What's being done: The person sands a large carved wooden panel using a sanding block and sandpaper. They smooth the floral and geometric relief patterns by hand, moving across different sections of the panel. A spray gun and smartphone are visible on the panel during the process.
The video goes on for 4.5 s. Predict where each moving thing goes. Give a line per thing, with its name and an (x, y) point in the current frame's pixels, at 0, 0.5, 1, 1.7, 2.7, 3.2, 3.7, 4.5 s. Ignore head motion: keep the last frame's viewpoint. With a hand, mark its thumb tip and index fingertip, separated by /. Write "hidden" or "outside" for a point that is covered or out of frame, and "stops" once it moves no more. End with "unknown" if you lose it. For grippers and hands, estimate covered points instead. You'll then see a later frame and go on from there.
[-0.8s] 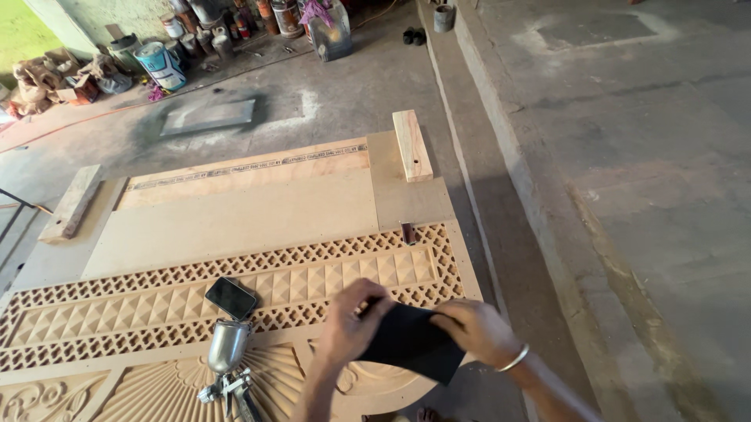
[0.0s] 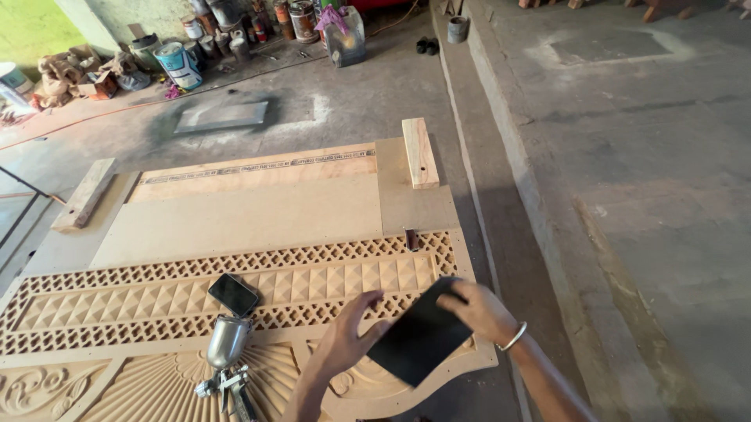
black sandpaper sheet: (420, 332) (397, 372) (404, 366) (370, 405) (317, 315) (211, 299) (319, 348) (378, 364)
curled black sandpaper piece: hidden hidden hidden (447, 389) (388, 312) (365, 244) (366, 215) (366, 215)
left hand: (384, 322)/(381, 299) (412, 321)/(409, 316) (415, 303)/(411, 308) (360, 351)/(359, 357) (302, 322)/(306, 317) (207, 323)/(204, 316) (315, 323)/(321, 332) (351, 348)/(364, 358)
right hand: (436, 303)/(437, 294) (416, 327)/(422, 319) (418, 305)/(418, 311) (451, 338)/(460, 335) (428, 332)/(430, 330) (390, 269)/(394, 271) (324, 367)/(323, 304) (385, 365)/(396, 340)

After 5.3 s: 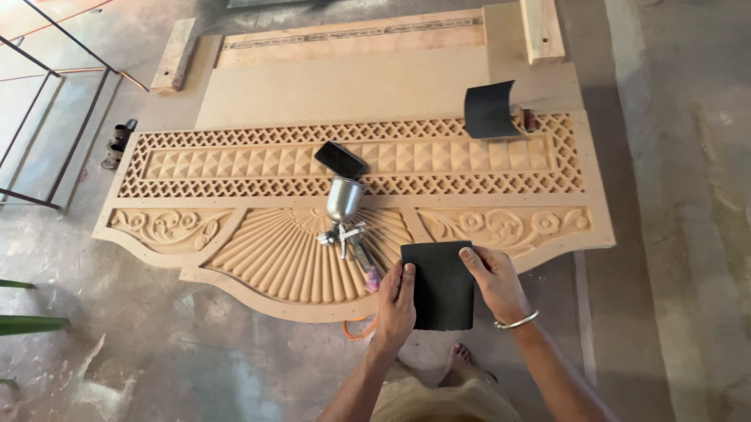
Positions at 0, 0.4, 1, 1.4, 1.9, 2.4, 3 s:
black sandpaper sheet: (439, 285) (373, 284) (346, 273) (347, 266) (362, 260) (401, 267) (414, 269)
left hand: (409, 267)/(417, 266) (346, 266)/(355, 273) (311, 260)/(324, 270) (299, 256)/(344, 253) (360, 256)/(369, 250) (380, 251)/(383, 246) (398, 255)/(407, 259)
right hand: (469, 249)/(472, 269) (395, 267)/(415, 287) (373, 295)/(386, 313) (374, 290)/(383, 317) (397, 268)/(399, 254) (416, 254)/(420, 252) (431, 247)/(433, 253)

